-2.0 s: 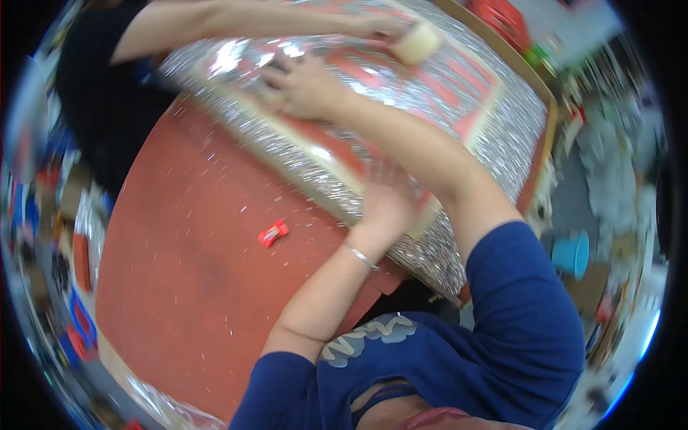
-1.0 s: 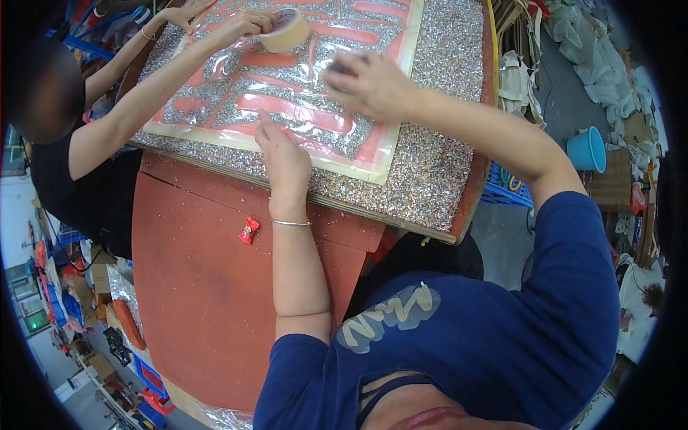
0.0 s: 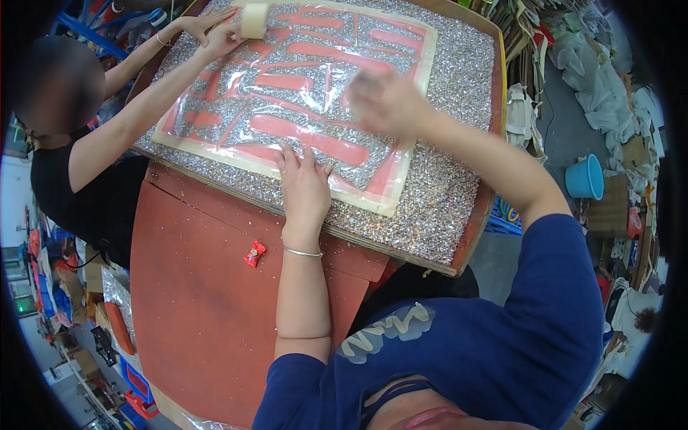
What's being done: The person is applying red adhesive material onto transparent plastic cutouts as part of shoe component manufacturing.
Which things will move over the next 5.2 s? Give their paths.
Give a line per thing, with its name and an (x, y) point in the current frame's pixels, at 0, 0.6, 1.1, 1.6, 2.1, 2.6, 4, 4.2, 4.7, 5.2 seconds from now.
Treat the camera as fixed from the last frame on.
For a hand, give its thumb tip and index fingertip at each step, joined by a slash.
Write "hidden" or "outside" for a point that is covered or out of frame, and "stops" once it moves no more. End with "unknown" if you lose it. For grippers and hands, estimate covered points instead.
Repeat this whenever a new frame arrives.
roll of beige masking tape: (364, 95) (331, 132) (332, 91) (321, 11) (228, 118) (217, 136) (410, 68) (417, 33) (518, 68) (518, 68)
clear plastic sheet with red cutouts and taped border: (306, 91) (306, 91) (306, 91) (306, 91) (306, 91) (306, 91) (306, 91) (306, 91) (306, 91) (332, 85)
left hand: (323, 167)/(304, 146) (307, 173)/(280, 143) (345, 170)/(313, 142) (357, 164)/(326, 141) (359, 160)/(334, 138) (366, 165)/(351, 141) (359, 168)/(349, 146) (357, 170)/(352, 146) (344, 158)/(338, 143) (329, 161)/(324, 146)
right hand: (367, 120)/(355, 100) (340, 149)/(325, 133) (345, 104)/(331, 81) (326, 22)/(323, 1) (270, 118)/(244, 101) (253, 141)/(226, 120) (417, 82)/(414, 47) (407, 54)/(405, 39) (457, 30)/(473, 22) (401, 50)/(407, 42)

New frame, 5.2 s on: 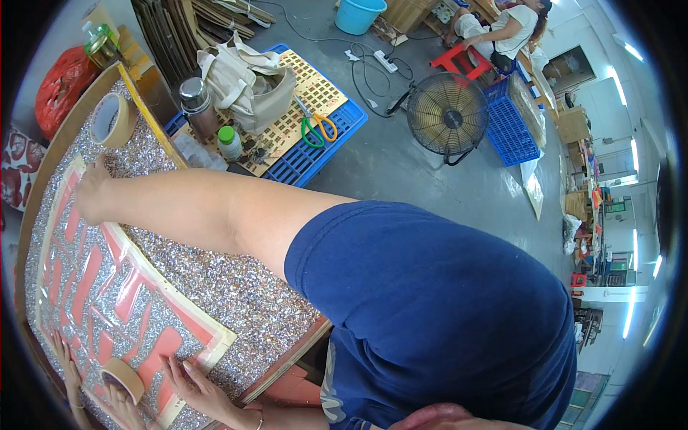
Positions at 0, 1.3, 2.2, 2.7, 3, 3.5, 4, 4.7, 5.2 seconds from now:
clear plastic sheet with red cutouts and taped border: (116, 301) (120, 324) stops
right hand: (94, 214)/(91, 195) (73, 244)/(69, 240) (62, 238)/(71, 232) (78, 237)/(77, 230) (78, 234)/(78, 226) (77, 235)/(78, 225) (72, 236)/(76, 226) stops

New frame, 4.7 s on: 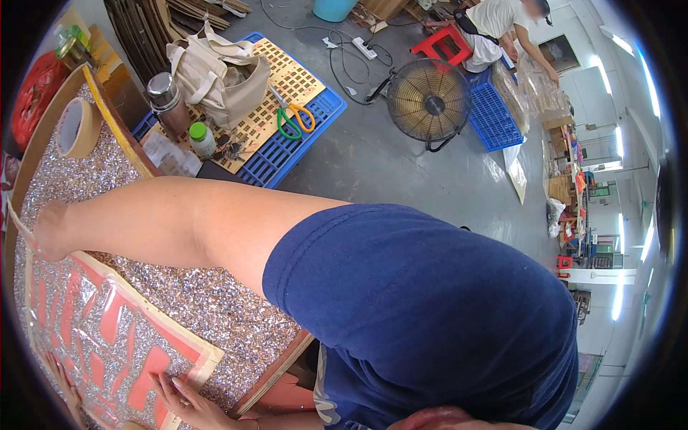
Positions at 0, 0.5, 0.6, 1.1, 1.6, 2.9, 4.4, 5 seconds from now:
clear plastic sheet with red cutouts and taped border: (102, 335) (104, 336) (105, 338) (115, 365) (124, 387) (121, 387) (113, 406) (117, 408)
left hand: (174, 379)/(161, 372) (174, 380)/(160, 373) (174, 381)/(161, 375) (167, 387)/(153, 380) outside/(121, 416) (116, 420)/(103, 398) (123, 426)/(117, 424) outside/(122, 422)
right hand: (48, 250)/(54, 241) (47, 252)/(53, 242) (48, 254)/(53, 245) (65, 332)/(70, 327) (134, 411)/(133, 403) (125, 383)/(91, 375) (119, 398)/(90, 402) (115, 397)/(88, 397)

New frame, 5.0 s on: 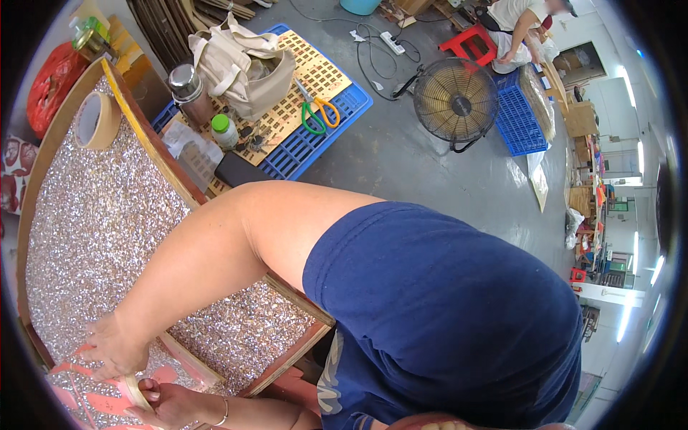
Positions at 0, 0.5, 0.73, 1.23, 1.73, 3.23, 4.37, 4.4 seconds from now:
clear plastic sheet with red cutouts and taped border: (124, 389) (126, 385) (135, 379) (137, 372) (132, 377) (134, 383) (121, 385) (119, 385)
left hand: (129, 411)/(127, 403) (128, 412)/(121, 399) (127, 416)/(118, 406) (127, 414)/(120, 404) (125, 411)/(115, 407) (129, 421)/(116, 415) outside/(117, 405) outside/(112, 409)
right hand: (122, 378)/(95, 378) (121, 375)/(93, 373) (120, 375)/(93, 374) (123, 372)/(95, 367) (123, 375)/(96, 365) (123, 378)/(101, 369) (109, 385)/(86, 372) (108, 383)/(84, 370)

